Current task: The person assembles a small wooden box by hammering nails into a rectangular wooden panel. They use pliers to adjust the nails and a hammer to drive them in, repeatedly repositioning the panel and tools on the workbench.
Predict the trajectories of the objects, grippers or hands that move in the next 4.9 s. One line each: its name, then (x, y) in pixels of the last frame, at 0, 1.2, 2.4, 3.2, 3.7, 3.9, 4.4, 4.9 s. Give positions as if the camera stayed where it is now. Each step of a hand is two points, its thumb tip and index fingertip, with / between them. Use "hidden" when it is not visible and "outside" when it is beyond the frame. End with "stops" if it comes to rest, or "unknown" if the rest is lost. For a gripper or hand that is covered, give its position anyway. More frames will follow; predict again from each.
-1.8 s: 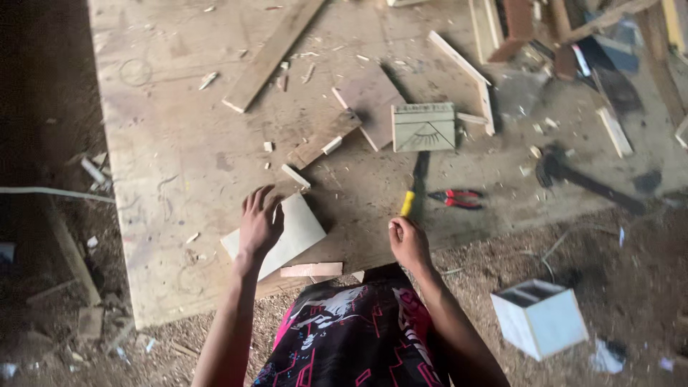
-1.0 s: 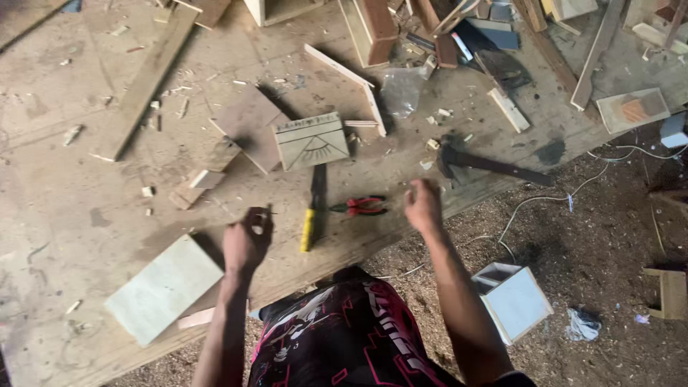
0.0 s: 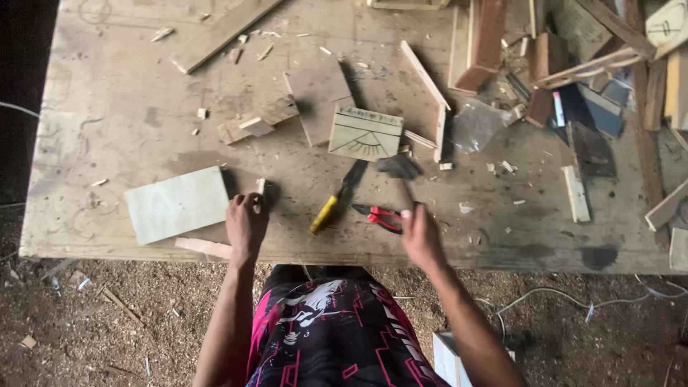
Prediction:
claw hammer with wooden handle: (406, 199) (238, 228) (280, 231) (287, 230) (288, 230) (282, 233) (310, 252) (259, 245)
small narrow wooden block: (259, 193) (266, 192) (258, 189) (263, 186) (264, 181) (268, 184) (277, 194) (265, 202)
yellow-handled chisel: (337, 198) (337, 198) (337, 198) (337, 198) (337, 198) (337, 198) (333, 212) (349, 210)
left hand: (264, 202)/(258, 198) (269, 203)/(263, 202) (258, 200)/(252, 199) (256, 198)/(268, 186) (266, 208)/(269, 198) (272, 199)/(285, 176) (264, 197)/(274, 195) (252, 221)/(255, 205)
right hand: (406, 213)/(410, 211) (288, 227)/(299, 222) (314, 241)/(332, 230) (318, 240)/(336, 230) (317, 241)/(331, 234) (314, 241)/(326, 237) (345, 253)/(355, 250) (309, 244)/(319, 247)

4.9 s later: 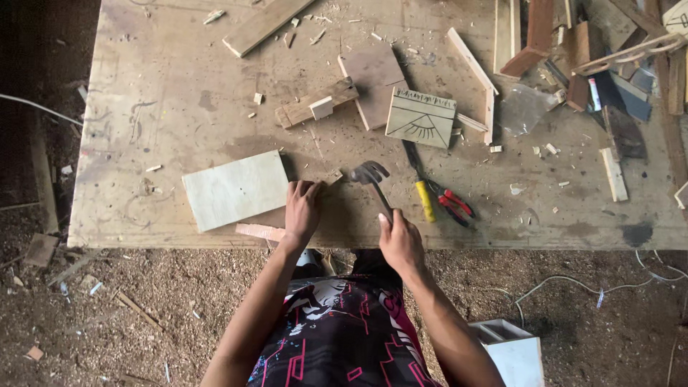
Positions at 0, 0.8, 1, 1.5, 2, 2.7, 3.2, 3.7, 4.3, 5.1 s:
claw hammer with wooden handle: (382, 200) (370, 198) (358, 198) (356, 186) (374, 186) (366, 191) (361, 196) (383, 189) (376, 213) (359, 184)
right hand: (383, 216)/(389, 220) (370, 209)/(374, 209) (357, 210)/(366, 211) (356, 194)/(366, 193) (373, 200)/(378, 201) (366, 204)/(372, 205) (362, 205)/(368, 208) (377, 205)/(384, 207) (374, 227)/(379, 233) (357, 198)/(364, 202)

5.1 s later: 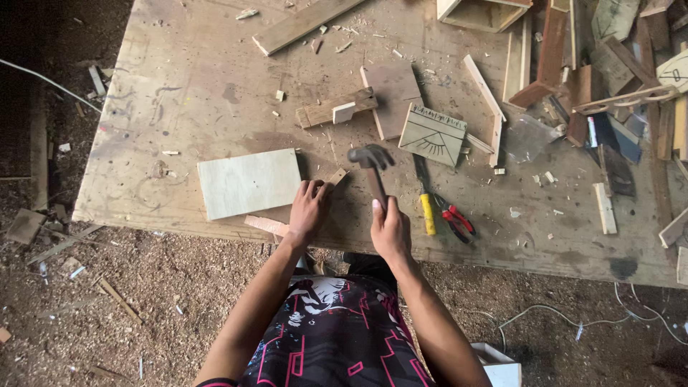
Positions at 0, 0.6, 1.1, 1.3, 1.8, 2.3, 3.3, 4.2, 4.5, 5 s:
claw hammer with wooden handle: (377, 188) (386, 218) (393, 211) (398, 219) (398, 219) (398, 219) (337, 186) (310, 175) (312, 195) (333, 174)
red-handled pliers: (455, 218) (455, 218) (455, 218) (455, 218) (452, 201) (436, 192) (428, 209) stops
left hand: (328, 200)/(328, 183) (327, 200)/(327, 181) (333, 199)/(329, 183) (336, 205)/(333, 180) (316, 188)/(315, 169) (292, 198)/(287, 184) (264, 193)/(245, 170) stops
right hand: (375, 201)/(380, 206) (381, 215)/(384, 224) (391, 210)/(397, 209) (414, 214)/(414, 213) (443, 205)/(453, 206) (421, 196)/(430, 204) (338, 211)/(341, 209) (318, 203)/(321, 204) (318, 213)/(327, 200) (328, 201)/(329, 201)

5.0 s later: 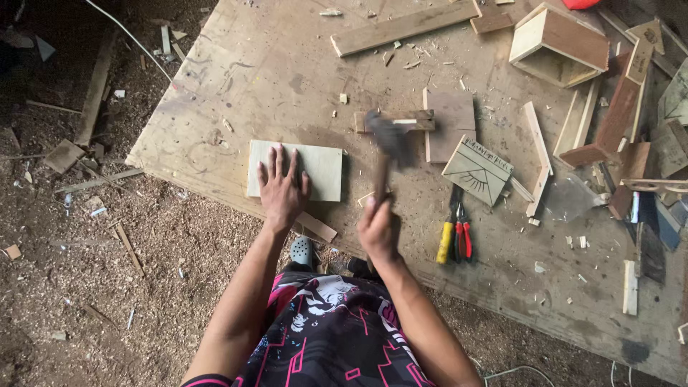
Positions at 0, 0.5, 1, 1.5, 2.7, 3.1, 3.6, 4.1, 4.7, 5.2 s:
claw hammer with wooden handle: (383, 172) (381, 202) (381, 195) (385, 196) (424, 194) stops
red-handled pliers: (461, 233) (461, 233) (461, 233) (461, 233) (468, 205) (467, 214) (466, 216) (412, 177) (342, 165) (347, 163)
plain pale rectangular wooden panel: (295, 171) (296, 167) (299, 173) (287, 162) (312, 132) (286, 178) (297, 194) (283, 171) (289, 161) (289, 162)
left hand: (304, 174)/(293, 148) (314, 207)/(311, 144) (322, 206)/(313, 150) (300, 196)/(311, 147) (342, 102)/(333, 136) (271, 149)/(283, 153) (274, 170)/(290, 175) (259, 148)/(257, 151) (272, 162)/(254, 139) (273, 163)/(255, 140)
right hand: (370, 197)/(369, 197) (376, 213)/(382, 216) (376, 216)/(384, 218) (380, 218)/(388, 217) (445, 214)/(451, 216) (449, 230)/(466, 225) (453, 225)/(459, 233) (398, 198)/(392, 189) (345, 176)/(348, 187) (344, 169)/(337, 180)

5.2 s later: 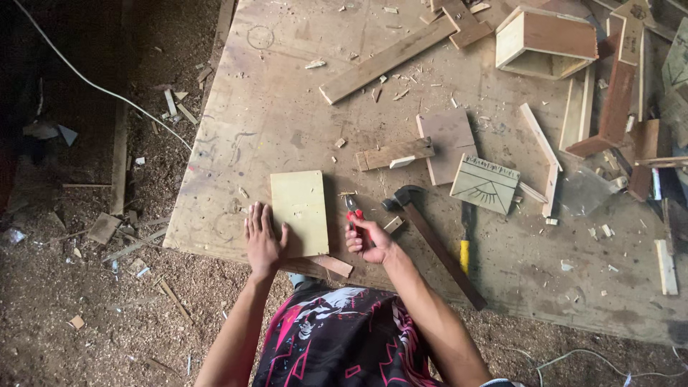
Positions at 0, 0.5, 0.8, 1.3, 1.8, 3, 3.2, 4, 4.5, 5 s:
red-handled pliers: (355, 218) (355, 215) (360, 213) (359, 233) (434, 201) (494, 267) (495, 274) (522, 274) stops
plain pale rectangular wooden panel: (300, 214) (298, 213) (298, 213) (299, 211) (292, 211) (421, 247) (456, 246) (488, 240) stops
yellow-handled chisel: (466, 240) (466, 240) (466, 240) (466, 240) (466, 240) (466, 240) (466, 240) (449, 236) (452, 234) (446, 227)
left hand: (284, 223)/(264, 204) (282, 224)/(262, 204) (282, 224)/(261, 204) (283, 221)/(264, 202) (281, 221)/(261, 203) (441, 281)/(413, 225) (469, 286)/(455, 223) (442, 278)/(451, 242) (445, 278)/(453, 241) (448, 269)/(448, 236)
right hand: (354, 215)/(349, 227) (352, 224)/(360, 234) (371, 222)/(372, 226) (366, 243)/(373, 241) (426, 218)/(418, 195) (479, 265)/(471, 262) (493, 278)/(484, 274) (436, 301)/(472, 262) (433, 307)/(470, 262) (447, 320)/(474, 261)

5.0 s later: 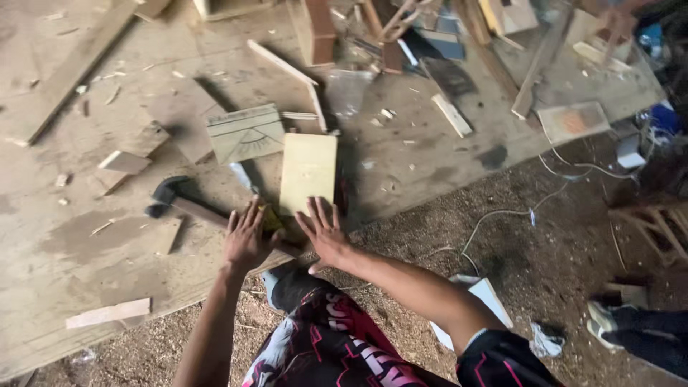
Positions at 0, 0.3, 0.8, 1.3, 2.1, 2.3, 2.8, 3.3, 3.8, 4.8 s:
plain pale rectangular wooden panel: (308, 175) (312, 173) (301, 172) (304, 166) (311, 172) (303, 162) stops
left hand: (284, 231)/(268, 201) (288, 222)/(260, 200) (336, 221)/(286, 182) (343, 202)/(289, 178) (343, 193)/(314, 176) (341, 161)/(334, 154) (358, 132)/(353, 132) (347, 149)/(351, 156) (340, 146)/(342, 151) (334, 135)/(340, 135)
right hand: (309, 275)/(301, 209) (313, 256)/(309, 204) (336, 220)/(338, 181) (344, 213)/(340, 174) (351, 164)/(346, 158) (358, 137)/(352, 133) (357, 105)/(354, 104) (357, 54)/(357, 58) (343, 38)/(348, 37) (342, 31)/(345, 47)

